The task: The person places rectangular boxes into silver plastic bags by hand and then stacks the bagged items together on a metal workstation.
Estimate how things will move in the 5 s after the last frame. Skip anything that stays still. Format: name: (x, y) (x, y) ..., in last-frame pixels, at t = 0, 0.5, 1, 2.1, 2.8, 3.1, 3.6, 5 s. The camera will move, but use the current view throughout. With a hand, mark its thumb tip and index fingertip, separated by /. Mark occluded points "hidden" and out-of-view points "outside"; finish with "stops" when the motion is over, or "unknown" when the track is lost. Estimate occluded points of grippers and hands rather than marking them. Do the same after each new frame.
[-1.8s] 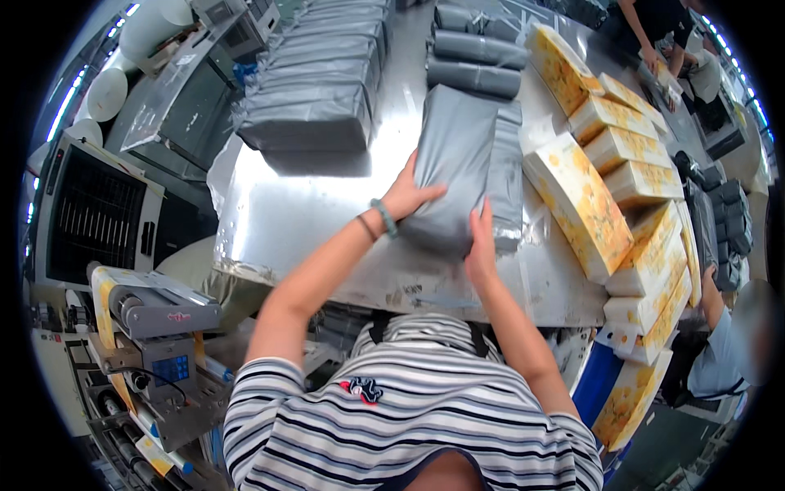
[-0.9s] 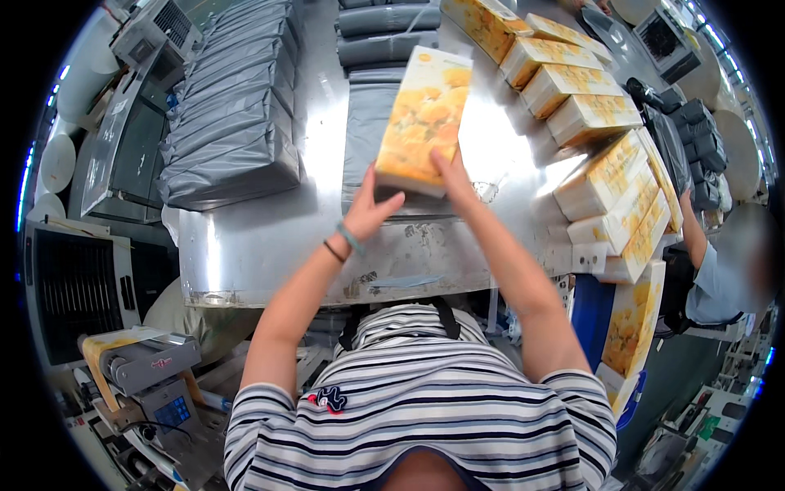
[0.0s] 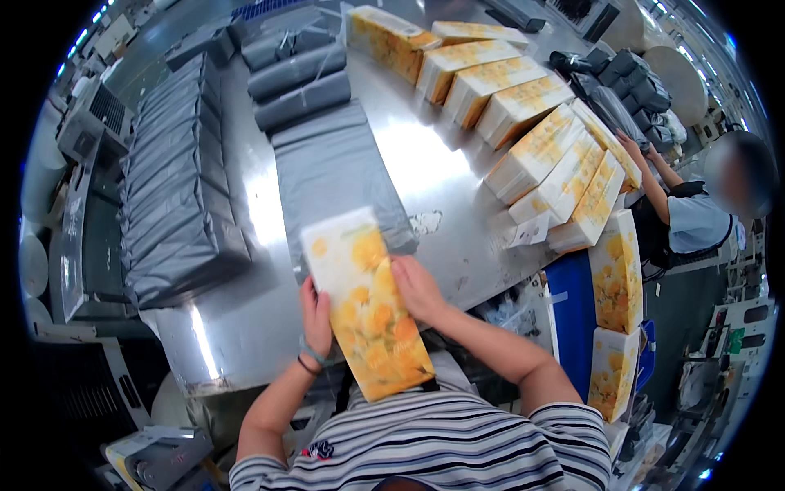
yellow floral box: (365, 304) (355, 298) (348, 298) hidden hidden hidden hidden hidden
silver plastic bag: (334, 172) (335, 160) (317, 169) (323, 174) (300, 153) stops
yellow floral box: hidden (615, 356) (615, 356) (597, 325) (541, 203) (511, 157) (492, 103) (492, 103)
yellow floral box: (534, 153) (534, 153) (534, 153) (534, 153) (515, 88) (495, 63) hidden hidden
yellow floral box: (558, 182) (558, 182) (558, 182) (558, 182) (540, 124) (524, 87) (504, 56) hidden
left hand: (315, 295)/(306, 277) (297, 222)/(292, 220) (277, 227)/(277, 221) (305, 271)/(291, 278) (481, 123)/(503, 109) (458, 109)/(475, 88) (363, 227)/(346, 178) (279, 284)/(283, 264)
right hand: (401, 268)/(396, 264) (365, 201)/(370, 204) (354, 205)/(356, 205) (428, 258)/(432, 248) (553, 205)/(555, 203) (521, 153)/(532, 161) (494, 132)/(487, 130) (450, 279)/(431, 266)

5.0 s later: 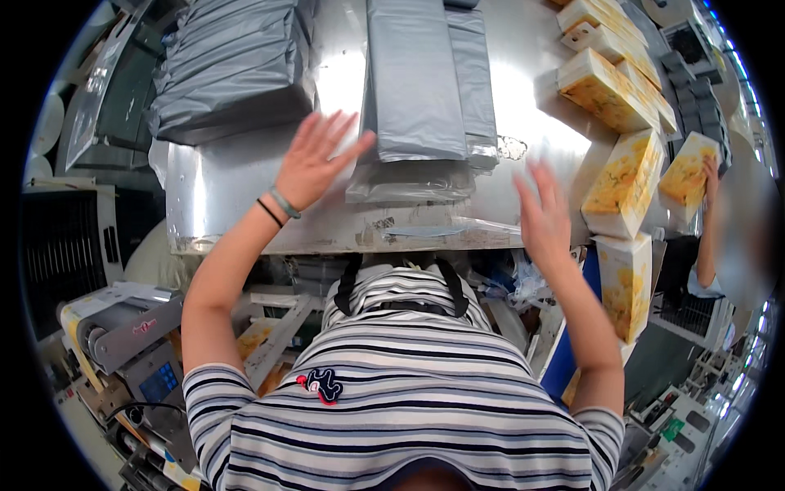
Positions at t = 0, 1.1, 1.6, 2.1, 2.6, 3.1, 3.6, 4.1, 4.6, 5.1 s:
silver plastic bag: (417, 86) (404, 87) (384, 73) (389, 97) (373, 136) (219, 143) (220, 130) stops
yellow floral box: hidden hidden hidden hidden hidden hidden (650, 157) (603, 123) (456, 78) (448, 69)
silver plastic bag: (473, 92) (473, 92) (473, 92) (473, 92) (473, 92) (392, 139) (433, 82) (480, 88) stops
bunch of three yellow floral boxes: hidden hidden hidden hidden hidden hidden hidden hidden (633, 127) (621, 140)
left hand: (343, 156)/(360, 135) (347, 141)/(334, 126) (377, 104)/(346, 96) (351, 169)/(315, 105) (368, 154)/(342, 114) (186, 160)/(206, 109) (419, 148)/(423, 108) (444, 147)/(442, 86) (451, 132)/(458, 80) (610, 100)/(619, 62)
right hand: (517, 226)/(505, 205) (460, 140)/(469, 152) (455, 105)/(443, 101) (397, 178)/(397, 182) (418, 135)/(419, 130) (429, 59)/(438, 42) (491, 60)/(492, 37) (618, 155)/(626, 105) (567, 273)/(616, 244) (602, 192)/(631, 193)

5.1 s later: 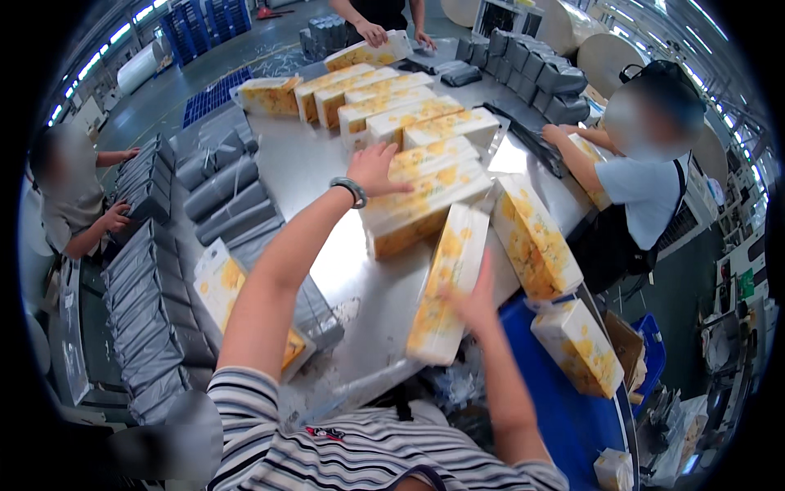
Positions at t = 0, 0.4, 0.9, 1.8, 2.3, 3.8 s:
silver plastic bag: (307, 307) (307, 307) (307, 307) (307, 307) (307, 307) (278, 305)
bunch of three yellow floral boxes: (435, 221) (444, 231) (434, 145) (390, 83) stops
left hand: (407, 195)/(394, 150) (393, 242)/(382, 216) (361, 138)/(382, 136) (223, 310)/(197, 295) (251, 362)/(244, 346) (297, 396)/(304, 401)
right hand: (449, 280)/(487, 249) (497, 259)/(494, 253) (512, 201)/(489, 181) (305, 210)/(298, 201) (321, 329)/(322, 323) (305, 366)/(304, 361)

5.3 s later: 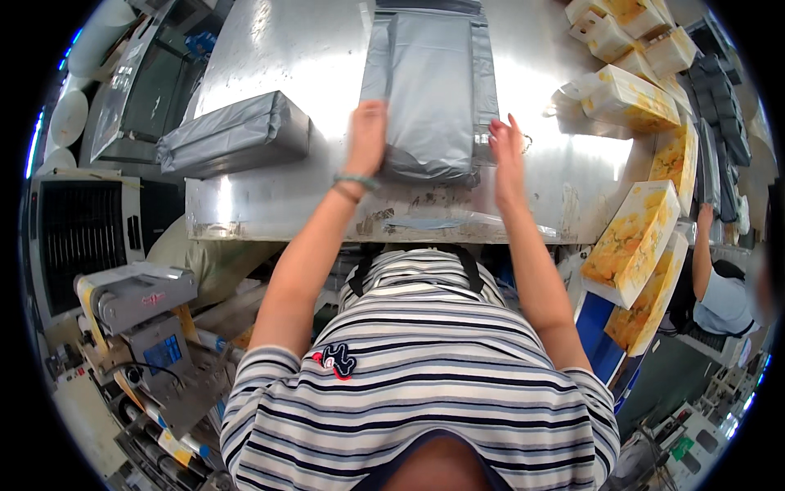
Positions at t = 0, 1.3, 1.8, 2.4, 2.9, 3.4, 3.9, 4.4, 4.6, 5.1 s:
silver plastic bag: (430, 98) (259, 46) stops
yellow floral box: (629, 239) (617, 198) (409, 199) (418, 193) hidden hidden hidden hidden hidden hidden
silver plastic bag: (486, 104) (486, 104) (486, 104) (416, 47) (419, 91) (413, 100) (414, 91) (411, 85) (413, 77) (265, 76)
left hand: (393, 115)/(380, 107) (370, 54)/(394, 18) (367, 136)/(365, 108) (380, 128)/(374, 121) (374, 178)/(378, 183) (367, 195)/(373, 198) (363, 159)/(378, 153) (368, 127)/(358, 121) (392, 99)/(375, 79) (205, 95)/(232, 46)
right hand: (485, 138)/(501, 122) (615, 201)/(643, 186) (470, 161)/(467, 158) (461, 127)/(462, 124) (474, 230)/(471, 225) (418, 177)/(416, 176) (483, 178)/(466, 166) (467, 139)/(472, 132) (435, 128)/(445, 112) (629, 174)/(662, 167)

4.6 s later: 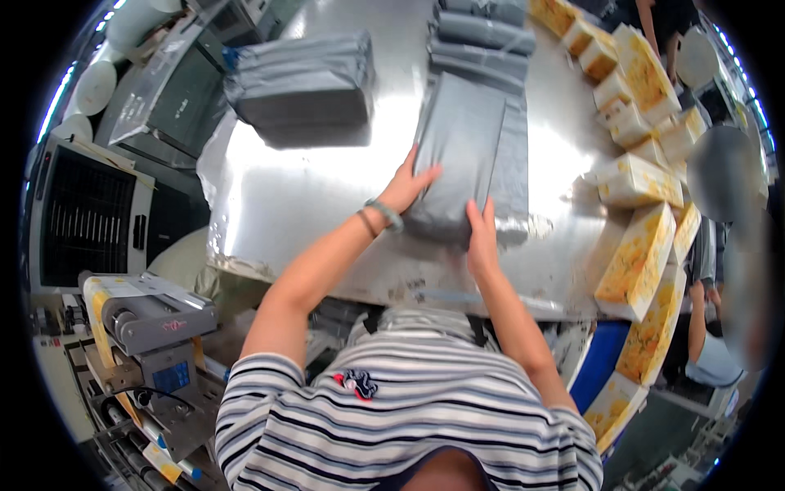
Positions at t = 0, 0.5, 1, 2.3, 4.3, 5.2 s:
silver plastic bag: (456, 157) (302, 123) (297, 113) stops
yellow floral box: (635, 260) (639, 252) (456, 238) (437, 296) hidden hidden
silver plastic bag: (513, 166) (513, 166) (513, 166) (463, 194) (465, 161) (289, 153)
yellow floral box: hidden hidden hidden (648, 344) (648, 344) (676, 312)
left hand: (434, 176)/(415, 149) (241, 128)/(276, 83) (433, 262)/(425, 223) (395, 254)/(391, 253) (436, 171)/(418, 150) (402, 226)/(440, 195)
right hand: (468, 208)/(477, 191) (631, 251)/(662, 242) (484, 276)/(490, 256) (491, 273)/(489, 271) (495, 215)/(498, 203) (665, 309)/(697, 288)

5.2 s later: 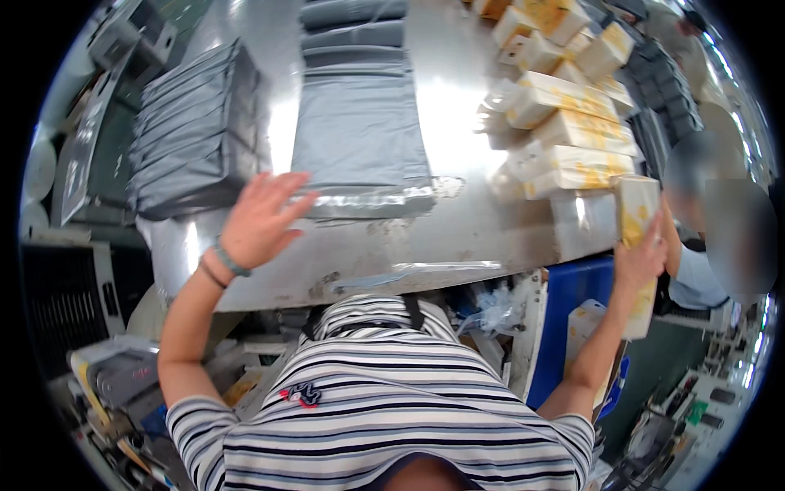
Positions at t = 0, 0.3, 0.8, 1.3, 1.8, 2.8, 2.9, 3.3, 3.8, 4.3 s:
yellow floral box: (638, 239) (373, 161) (349, 264) (352, 260) hidden hidden hidden hidden hidden hidden
silver plastic bag: (362, 141) (362, 141) (339, 125) (332, 127) (353, 168) (358, 171) (360, 170) (355, 161) (351, 150) (201, 253)
clear adhesive backing strip: hidden hidden hidden hidden (352, 280) (405, 277) (454, 326) hidden hidden hidden
left hand: (291, 229)/(312, 189) (341, 171)/(348, 149) (308, 189)/(314, 170) (308, 214)/(306, 209) (316, 256)/(323, 260) (306, 269)/(312, 271) (294, 257)/(301, 250) (300, 245)/(305, 237) (313, 185)/(296, 168) (167, 260)/(186, 235)
right hand: (626, 238)/(658, 208) (414, 138)/(415, 136) (388, 165)/(389, 159) (392, 203)/(394, 202) (377, 279)/(382, 279) (412, 303)/(408, 301) (462, 342)/(456, 340) (417, 244)/(411, 240) (416, 179)/(428, 160) (308, 294)/(303, 286)

